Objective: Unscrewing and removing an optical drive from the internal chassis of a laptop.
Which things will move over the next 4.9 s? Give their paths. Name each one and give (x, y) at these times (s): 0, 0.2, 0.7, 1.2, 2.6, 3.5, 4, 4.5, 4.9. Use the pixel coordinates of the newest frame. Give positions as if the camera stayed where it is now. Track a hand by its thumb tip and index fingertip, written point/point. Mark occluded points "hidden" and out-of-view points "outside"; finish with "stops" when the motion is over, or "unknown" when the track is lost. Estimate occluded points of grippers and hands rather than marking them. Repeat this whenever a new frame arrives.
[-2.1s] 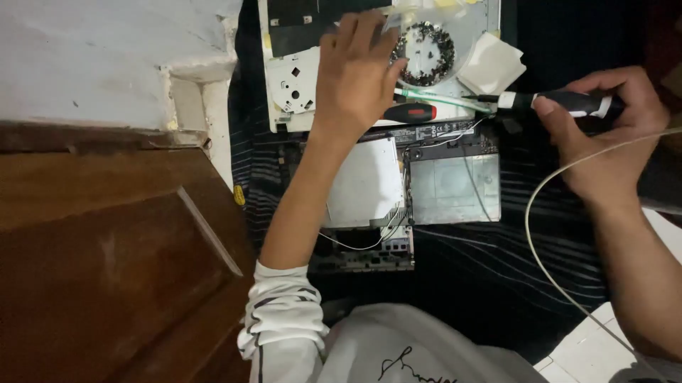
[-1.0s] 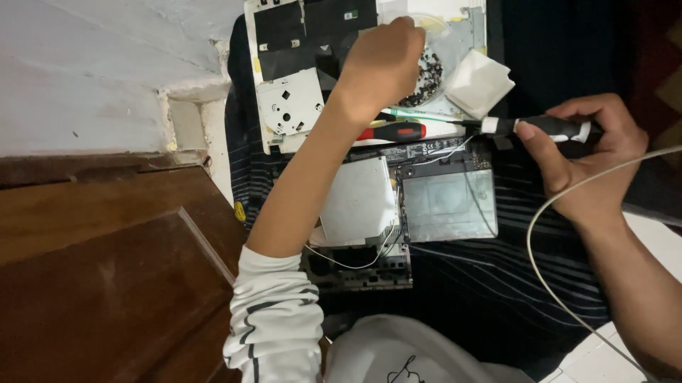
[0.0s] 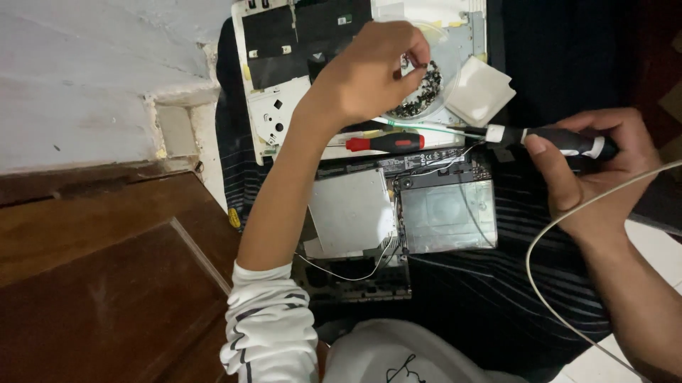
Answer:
black and white screwdriver: (543, 138) (550, 133) (545, 135) (541, 140) (535, 148) (530, 151) (538, 143) (536, 148) (514, 246)
left hand: (419, 69)/(421, 64) (428, 88)/(426, 82) (437, 98)/(440, 82) (387, 58)/(401, 59) (391, 60)/(393, 77) (389, 62)/(390, 78) (406, 68)/(401, 57) (368, 178)/(374, 175) (383, 272)/(376, 268)
right hand: (535, 130)/(572, 130) (542, 129)/(585, 127) (535, 129)/(577, 125) (528, 133)/(568, 128) (523, 144)/(562, 136) (518, 145)/(555, 137) (526, 137)/(566, 134) (525, 142)/(559, 142) (505, 260)/(558, 232)

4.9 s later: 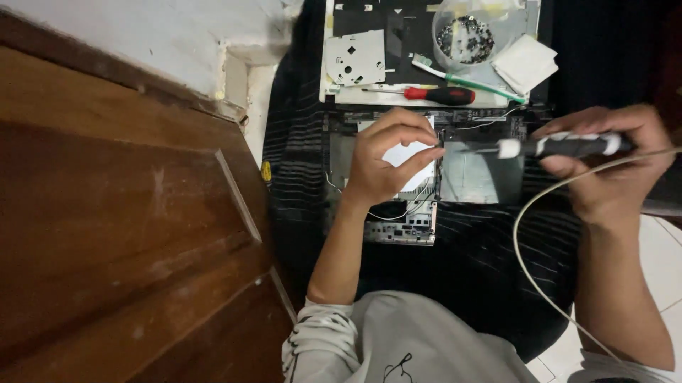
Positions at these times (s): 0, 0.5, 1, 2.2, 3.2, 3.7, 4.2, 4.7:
black and white screwdriver: (554, 147) (548, 152) (545, 154) (522, 145) (451, 173) (449, 171) (443, 171) (438, 171)
tiny dark screw: (441, 147) (445, 153) (446, 157) (431, 160) hidden hidden hidden hidden
left hand: (442, 152)/(437, 147) (449, 156)/(439, 151) (453, 159)/(440, 154) (437, 171)/(421, 146) (427, 163)/(427, 144) stops
right hand: (544, 159)/(594, 132) (535, 162)/(579, 144) (530, 166)/(575, 147) (518, 157)/(549, 128) (454, 177)/(463, 174) (453, 176)/(462, 173) (450, 176)/(459, 181) (448, 179)/(448, 172)

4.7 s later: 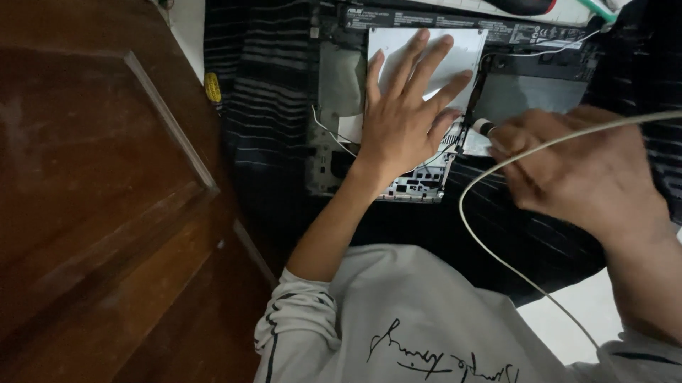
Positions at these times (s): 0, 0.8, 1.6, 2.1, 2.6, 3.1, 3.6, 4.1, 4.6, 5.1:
left hand: (458, 110)/(471, 75) (457, 108)/(472, 73) (460, 111)/(473, 70) (454, 109)/(473, 75) (451, 127)/(474, 74) stops
right hand: (500, 142)/(505, 134) (508, 134)/(490, 137) (507, 152)/(497, 150) (516, 152)/(500, 149) (491, 129)/(501, 130) (471, 136)/(507, 135) (479, 138)/(514, 126) (472, 137)/(507, 126) (474, 139)/(517, 134) (473, 144)/(506, 119)

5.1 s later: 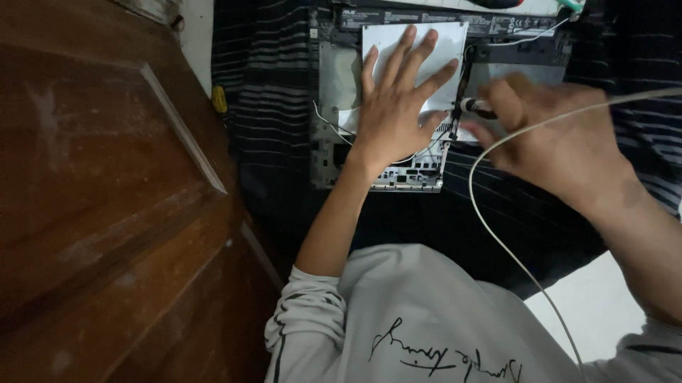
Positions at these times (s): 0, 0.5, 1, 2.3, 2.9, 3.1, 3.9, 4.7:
black and white screwdriver: (482, 107) (483, 107) (478, 105) (481, 107) (489, 110) (476, 120) (483, 115) (480, 116)
right hand: (464, 122)/(492, 94) (472, 115)/(495, 97) (471, 112)/(508, 107) (474, 106)/(507, 110) (473, 114)/(529, 122) (482, 117)/(485, 114) (490, 117)/(499, 120) (469, 112)/(498, 118)

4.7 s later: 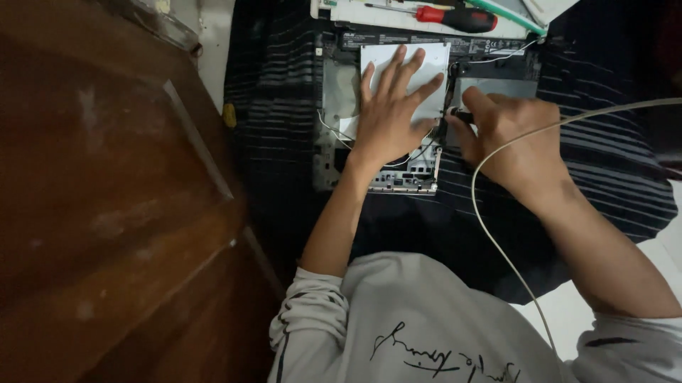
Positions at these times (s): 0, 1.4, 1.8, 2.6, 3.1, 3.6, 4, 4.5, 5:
black and white screwdriver: (464, 117) (540, 105) (498, 109) (531, 135) (549, 151) (506, 161) (532, 140) (502, 149) (520, 154)
silver optical drive: (403, 89) (409, 92) (418, 91) (470, 142) (491, 157) (455, 173) (456, 160) (414, 112) (405, 109)
left hand: (437, 122)/(444, 77) (411, 100)/(354, 74) (428, 95)/(366, 71) (419, 153)/(408, 117) (443, 186)/(441, 151) (437, 161)/(446, 152) (424, 166)/(427, 147) (362, 138)/(364, 122) (362, 144)/(358, 127)
right hand: (454, 114)/(479, 117) (533, 123)/(567, 106) (483, 119)/(497, 107) (496, 138)/(518, 118) (508, 157)/(533, 142) (473, 165)/(493, 160) (495, 144)/(514, 139) (454, 173)/(481, 157) (471, 163)/(501, 151)

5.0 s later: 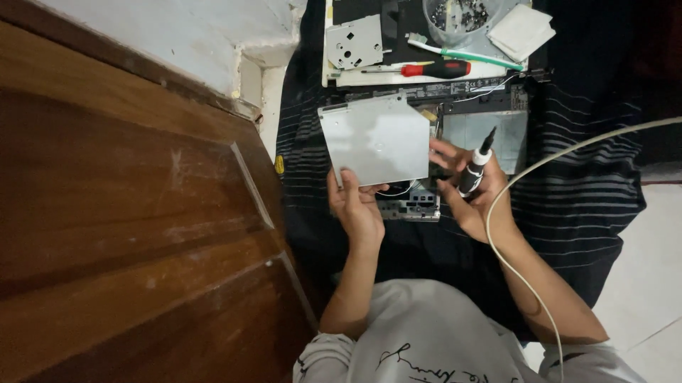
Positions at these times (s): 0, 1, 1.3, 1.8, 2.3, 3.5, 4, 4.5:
black and white screwdriver: (475, 168) (488, 155) (495, 160) (493, 192) (469, 189) (514, 138) (507, 138) (477, 152)
silver optical drive: (377, 140) (409, 161) (408, 161) (400, 185) (391, 197) outside (343, 1) (382, 147)
left hand: (342, 170)/(342, 158) (390, 187)/(357, 164) (390, 186)/(356, 162) (381, 180)/(359, 157) (375, 190)/(369, 187) outside (302, 0)/outside (340, 138)/(350, 126)
right hand: (434, 180)/(455, 166) (440, 165)/(471, 162) (443, 164)/(475, 165) (429, 193)/(463, 197) (421, 199)/(451, 193) (479, 152)/(495, 151) (476, 153)/(487, 151) (443, 172)/(459, 164)

